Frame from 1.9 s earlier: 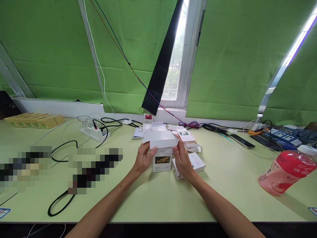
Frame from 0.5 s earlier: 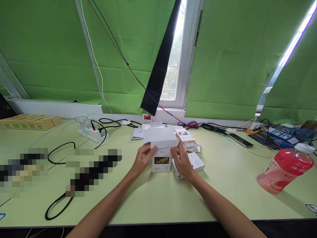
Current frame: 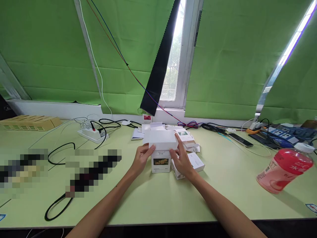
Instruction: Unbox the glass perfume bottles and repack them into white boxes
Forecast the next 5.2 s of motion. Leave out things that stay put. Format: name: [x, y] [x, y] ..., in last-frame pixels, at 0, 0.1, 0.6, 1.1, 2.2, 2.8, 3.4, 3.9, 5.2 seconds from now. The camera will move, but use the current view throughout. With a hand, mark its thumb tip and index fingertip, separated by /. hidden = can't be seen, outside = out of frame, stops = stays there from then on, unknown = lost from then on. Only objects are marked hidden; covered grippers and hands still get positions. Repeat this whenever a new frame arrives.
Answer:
left hand: [154, 146]/[159, 152] [154, 146]/[159, 152] [156, 144]/[157, 153] [156, 143]/[158, 150] [155, 142]/[156, 143] [155, 143]/[155, 139] [156, 145]/[154, 137] [156, 145]/[155, 137] [150, 139]/[150, 143]
right hand: [171, 149]/[175, 133] [171, 149]/[175, 133] [172, 147]/[177, 133] [172, 147]/[177, 133] [170, 151]/[178, 134] [169, 152]/[182, 135] [169, 152]/[183, 135] [169, 152]/[182, 135] [170, 153]/[177, 139]

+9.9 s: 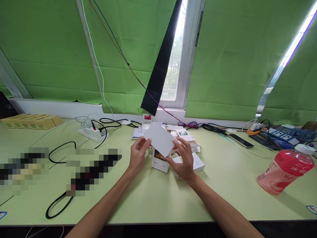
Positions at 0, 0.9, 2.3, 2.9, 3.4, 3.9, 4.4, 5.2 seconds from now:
plain white inner box: [160, 139] [162, 136] [169, 134] stops
left hand: [150, 139]/[151, 140] [154, 143]/[150, 135] [169, 159]/[164, 141] [167, 163]/[160, 148] [167, 163]/[163, 147] [168, 162]/[163, 145] [168, 160]/[161, 146] [168, 158]/[159, 150]
right hand: [166, 155]/[174, 141] [168, 152]/[176, 138] [179, 141]/[175, 140] [184, 137]/[176, 141] [183, 137]/[176, 143] [180, 139]/[175, 144] stops

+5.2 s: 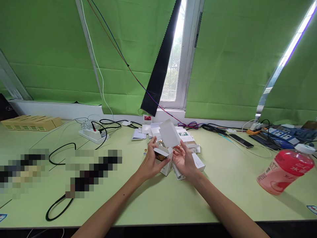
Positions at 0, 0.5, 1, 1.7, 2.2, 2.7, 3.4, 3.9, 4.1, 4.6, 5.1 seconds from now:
plain white inner box: [170, 134] [170, 134] [169, 134] [165, 136] [161, 141] [160, 141] [158, 141] stops
left hand: [169, 159]/[159, 150] [168, 157]/[160, 151] [166, 155]/[160, 151] [166, 155]/[161, 140] [167, 155]/[152, 131] [167, 155]/[154, 132] [166, 157]/[151, 134] stops
right hand: [179, 140]/[175, 143] [180, 140]/[176, 143] [179, 140]/[177, 144] [175, 144]/[174, 145] [167, 153]/[170, 144] [166, 153]/[171, 139] [162, 157]/[169, 141] [162, 158]/[168, 141] [164, 156]/[167, 141] stops

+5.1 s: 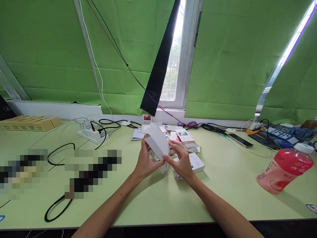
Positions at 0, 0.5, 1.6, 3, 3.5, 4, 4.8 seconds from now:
plain white inner box: [158, 141] [158, 141] [159, 142] [178, 132] [174, 133] [171, 135] [171, 136]
left hand: [165, 157]/[151, 135] [165, 158]/[153, 134] [167, 159]/[155, 133] [167, 158]/[165, 155] [167, 159]/[167, 155] [168, 159]/[170, 156] [168, 160]/[170, 157]
right hand: [164, 155]/[167, 143] [164, 156]/[166, 144] [164, 156]/[169, 147] [185, 137]/[181, 138] [180, 140]/[180, 139] [177, 142]/[177, 140] [174, 144]/[177, 141]

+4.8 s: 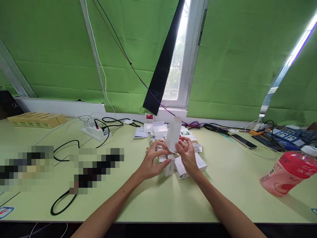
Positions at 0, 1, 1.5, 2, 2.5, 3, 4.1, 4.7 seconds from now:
plain white inner box: [173, 135] [171, 137] [172, 137] [171, 138] [171, 139] [170, 140] [169, 139] [166, 140]
left hand: [170, 159]/[173, 156] [169, 159]/[174, 158] [169, 159]/[173, 155] [168, 159]/[172, 159] [169, 158]/[171, 162] [169, 157]/[168, 164] [165, 150]/[163, 158] [167, 152]/[161, 144]
right hand: [177, 143]/[179, 140] [173, 146]/[177, 141] [174, 145]/[178, 142] [173, 146]/[177, 142] [172, 147]/[176, 142] [171, 148]/[176, 142] [169, 151]/[176, 143] [168, 153]/[175, 143]

